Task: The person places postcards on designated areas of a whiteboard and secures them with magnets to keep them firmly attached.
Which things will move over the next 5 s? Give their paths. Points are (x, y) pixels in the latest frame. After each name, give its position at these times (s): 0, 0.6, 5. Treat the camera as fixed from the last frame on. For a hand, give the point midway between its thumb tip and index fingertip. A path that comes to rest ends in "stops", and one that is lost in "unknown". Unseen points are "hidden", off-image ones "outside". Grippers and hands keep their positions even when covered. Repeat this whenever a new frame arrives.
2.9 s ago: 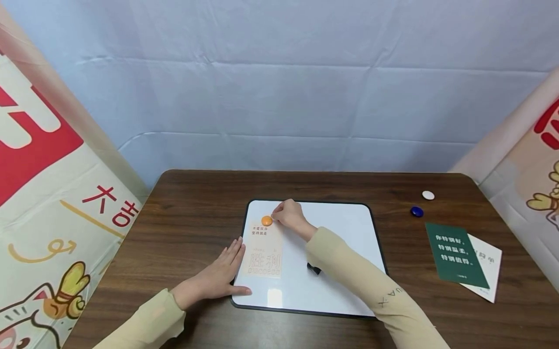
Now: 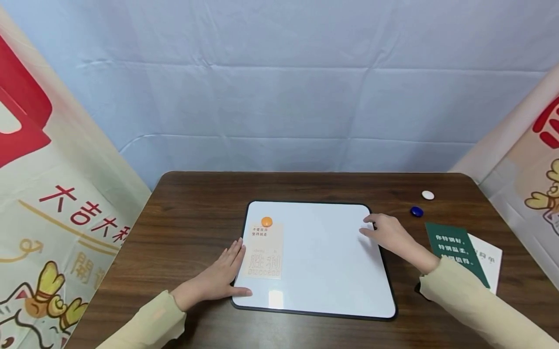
dark green postcard: (456, 250) (456, 250) (439, 247)
right hand: (369, 226) (392, 224) (460, 242)

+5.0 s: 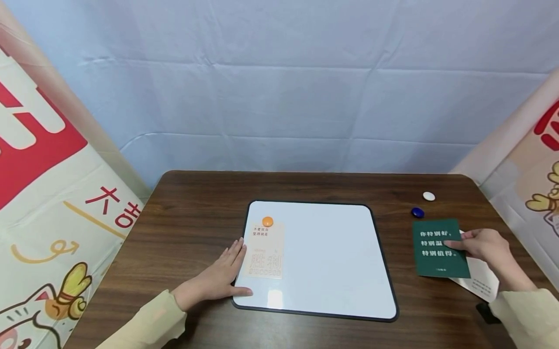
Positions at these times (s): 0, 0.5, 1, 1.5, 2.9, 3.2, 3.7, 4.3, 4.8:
dark green postcard: (440, 248) (427, 244) (416, 242) (404, 240) (360, 240) (353, 240) (340, 240) (328, 243) (318, 247)
right hand: (461, 243) (445, 237) (435, 233) (423, 232) (378, 232) (370, 232) (357, 232) (345, 236) (336, 240)

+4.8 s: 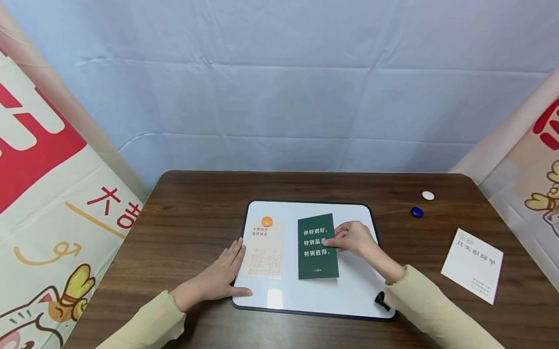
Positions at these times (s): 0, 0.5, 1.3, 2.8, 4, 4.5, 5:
right hand: (335, 240) (330, 242) (328, 245) (328, 252) (350, 227) (374, 215) (395, 208)

